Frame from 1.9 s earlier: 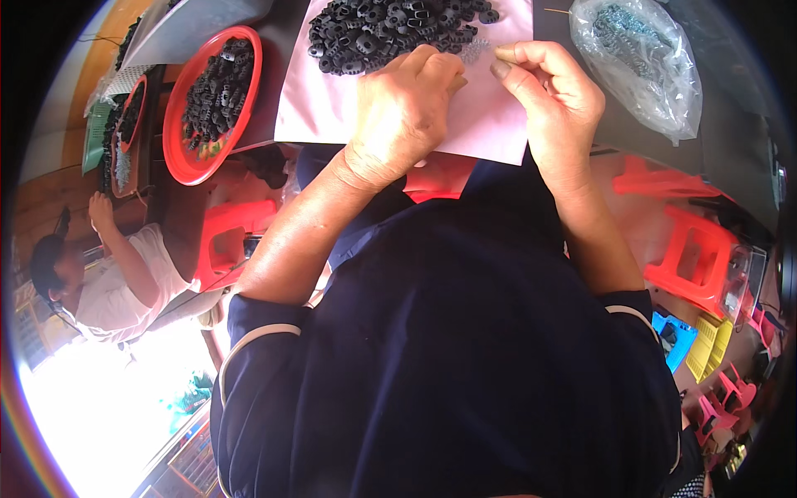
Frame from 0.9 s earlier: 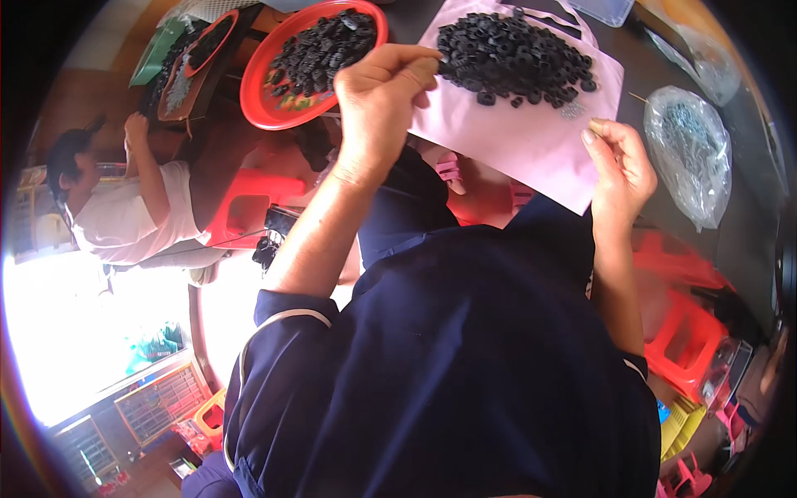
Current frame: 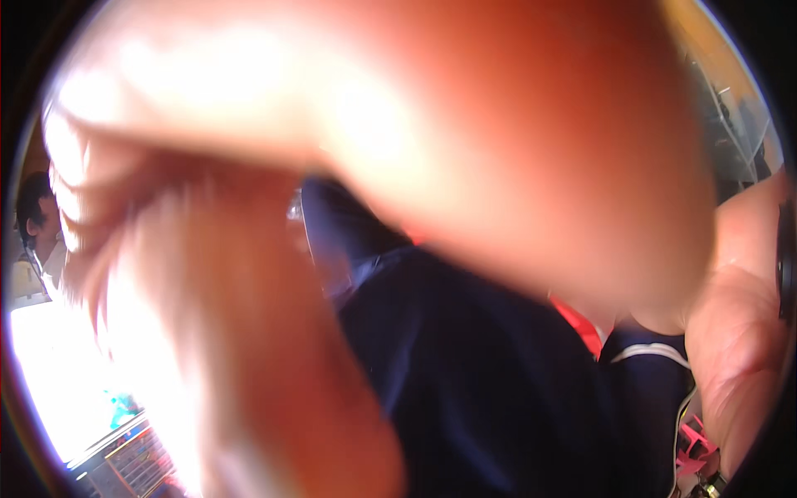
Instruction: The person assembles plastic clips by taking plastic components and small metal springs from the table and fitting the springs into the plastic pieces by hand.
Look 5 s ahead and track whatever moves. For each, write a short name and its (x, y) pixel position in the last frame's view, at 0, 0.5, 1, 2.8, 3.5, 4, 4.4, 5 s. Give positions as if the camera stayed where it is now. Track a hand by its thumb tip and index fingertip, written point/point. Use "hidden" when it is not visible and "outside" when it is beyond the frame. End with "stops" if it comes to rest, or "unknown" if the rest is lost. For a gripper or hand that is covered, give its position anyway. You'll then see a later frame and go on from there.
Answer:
black plastic clip piece: hidden hidden hidden hidden (517, 88) (498, 102) (480, 115) (480, 131)
left hand: (290, 337)/(503, 254) (381, 412)/(515, 392) (406, 390)/(521, 375) (424, 166)/(430, 160) (452, 144)/(456, 138) (507, 121)/(503, 120) (478, 122)/(474, 116) (478, 140)/(481, 128)

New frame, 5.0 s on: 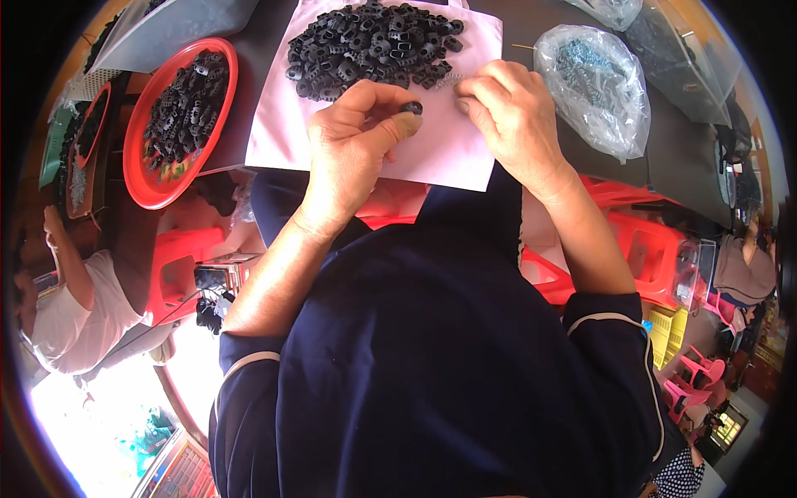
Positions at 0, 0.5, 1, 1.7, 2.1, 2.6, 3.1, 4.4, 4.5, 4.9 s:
black plastic clip piece: (412, 108) (429, 93) (427, 93) (438, 93) (435, 92) (435, 93) (436, 97) hidden hidden (464, 91)
small metal spring: hidden (461, 87) (446, 79) (446, 82) hidden hidden hidden hidden hidden hidden
left hand: (412, 119)/(413, 104) (429, 105)/(426, 89) (428, 105)/(424, 81) (434, 109)/(433, 87) (432, 106)/(429, 92) (430, 109)/(427, 92) (432, 103)/(428, 90) (448, 90)/(444, 85) (452, 88)/(448, 83) (458, 101)/(454, 92)
right hand: (466, 105)/(469, 97) (467, 97)/(474, 90) (464, 83)/(456, 70) (461, 84)/(450, 69) (467, 71)/(459, 56) (471, 75)/(466, 59) (470, 80)/(463, 64) (493, 80)/(488, 64) (493, 78)/(489, 63) (475, 78)/(472, 62)

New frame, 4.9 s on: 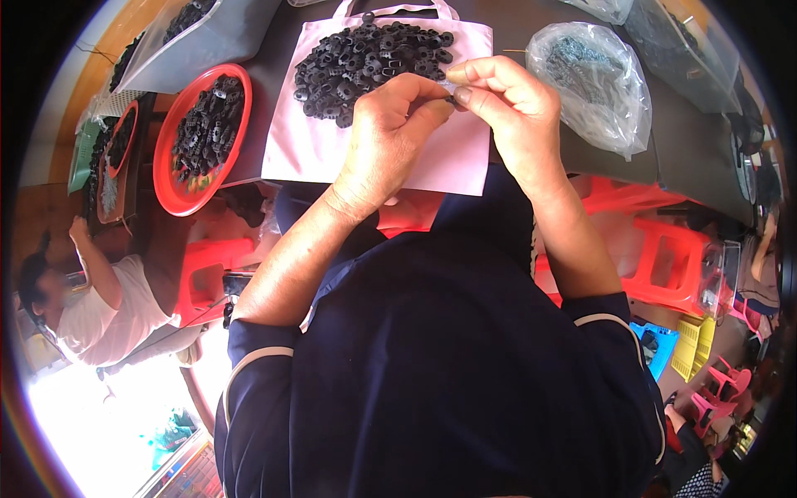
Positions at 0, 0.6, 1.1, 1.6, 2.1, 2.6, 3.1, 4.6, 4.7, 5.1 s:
black plastic clip piece: (452, 101) (351, 156) (335, 158) (381, 102) (394, 105) (403, 104) (401, 107) hidden hidden (236, 86)
left hand: (447, 111)/(444, 102) (344, 160)/(351, 150) (328, 160)/(334, 153) (370, 106)/(376, 101) (388, 106)/(393, 104) (397, 108)/(402, 104) (400, 114)/(402, 106) (405, 131)/(407, 123) (402, 128)/(406, 120) (252, 83)/(244, 70)
right hand: (460, 87)/(455, 71) (443, 111)/(447, 108) (391, 114)/(399, 106) (391, 85)/(391, 92) (400, 89)/(397, 86) (415, 92)/(405, 83) (420, 93)/(401, 87) (464, 102)/(455, 92) (462, 106)/(449, 97) (467, 130)/(460, 119)

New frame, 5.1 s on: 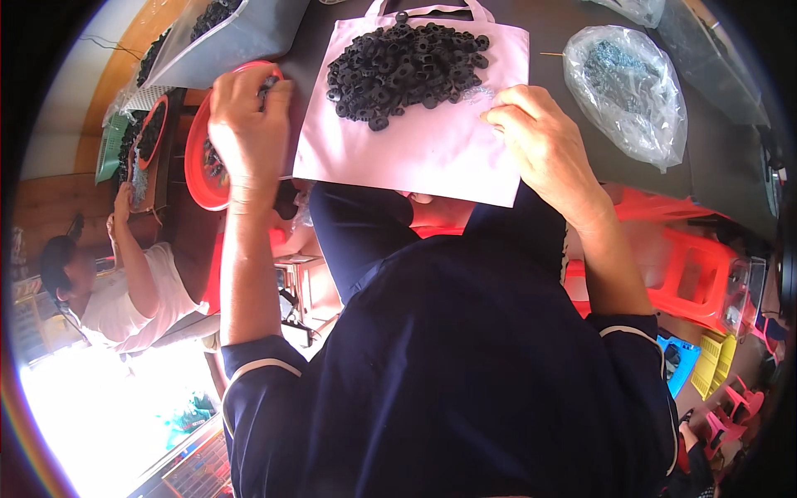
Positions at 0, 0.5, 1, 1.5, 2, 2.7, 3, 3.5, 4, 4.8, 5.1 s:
black plastic clip piece: hidden hidden hidden (483, 127) (483, 129) (469, 120) (470, 122) (471, 124) (456, 133) (427, 124) (426, 139)
left hand: (284, 82)/(275, 69) (439, 72)/(447, 64) (455, 98)/(458, 89) (459, 140)/(472, 128) (473, 142)/(474, 130) (477, 132)/(453, 116) (461, 128)/(457, 117) (465, 140)/(460, 126) (459, 145)/(461, 135) (421, 135)/(419, 124) (422, 152)/(420, 141)
right hand: (505, 135)/(498, 124) (512, 144)/(514, 140) (518, 141)/(519, 136) (536, 141)/(533, 136) (541, 149)/(537, 145) (520, 116)/(519, 109) (505, 108)/(504, 97) (489, 116)/(481, 103) (464, 128)/(462, 113) (504, 29)/(488, 23) (467, 65)/(471, 56)

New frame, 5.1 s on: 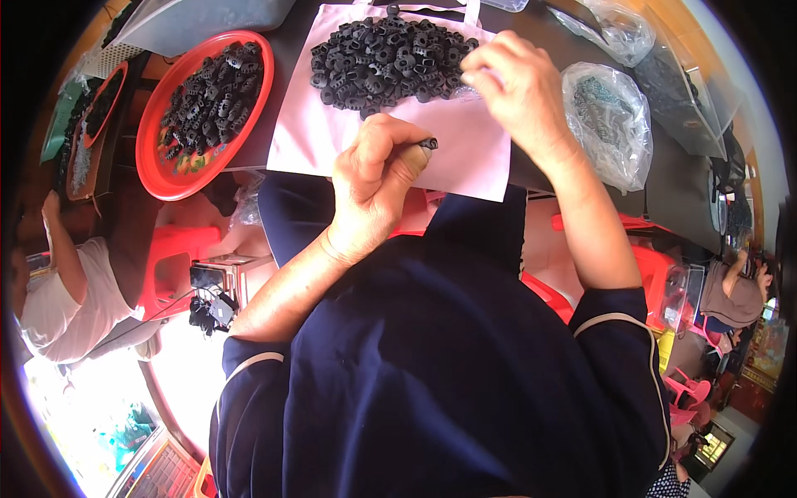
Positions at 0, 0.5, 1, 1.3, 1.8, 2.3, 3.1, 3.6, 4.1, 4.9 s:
black plastic clip piece: (428, 143) (422, 132) (423, 132) (422, 131) (417, 123) (420, 116) (431, 105) (429, 112) (425, 122) (426, 123)
left hand: (420, 155)/(423, 144) (419, 145)/(418, 135) (419, 142)/(417, 135) (419, 143)/(417, 135) (416, 130)/(413, 121) (412, 125)/(416, 114) (424, 122)/(425, 111) (419, 124)/(421, 112) (421, 132)/(419, 117) (415, 134)/(413, 124)
right hand: (470, 76)/(477, 69) (456, 90)/(451, 83) (470, 89)/(461, 86) (447, 114)/(453, 104) (441, 97)/(452, 97) (435, 104)/(433, 110) (447, 97)/(439, 89) (446, 106)/(439, 94) (449, 108)/(442, 101) (447, 118)/(434, 107)

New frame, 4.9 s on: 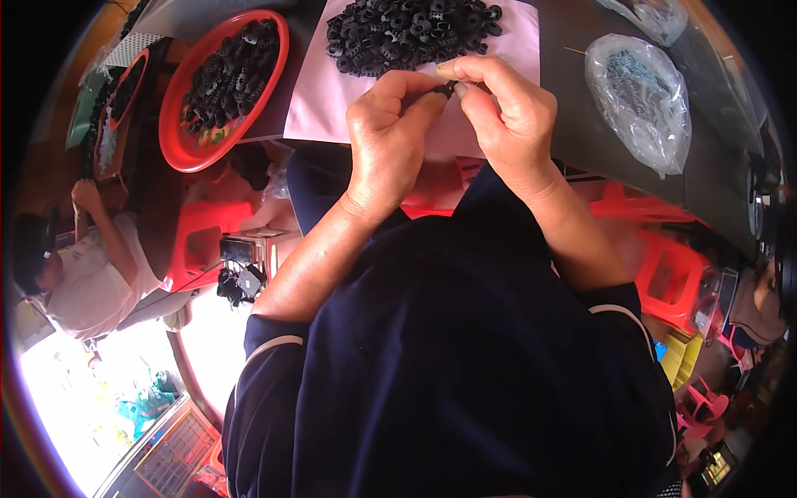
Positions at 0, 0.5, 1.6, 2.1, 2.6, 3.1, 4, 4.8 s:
left hand: (436, 100)/(434, 91) (440, 105)/(437, 100) (429, 75)/(429, 70) (463, 91)/(457, 85) (459, 83)/(450, 80) (432, 81)/(441, 66) (311, 44)/(308, 37) (435, 92)/(438, 80)
right hand: (469, 84)/(453, 71) (472, 98)/(446, 85) (458, 82)/(446, 67) (525, 82)/(524, 68) (518, 85)/(520, 76) (510, 89)/(507, 85) (516, 97)/(512, 91) (515, 23)/(521, 13)

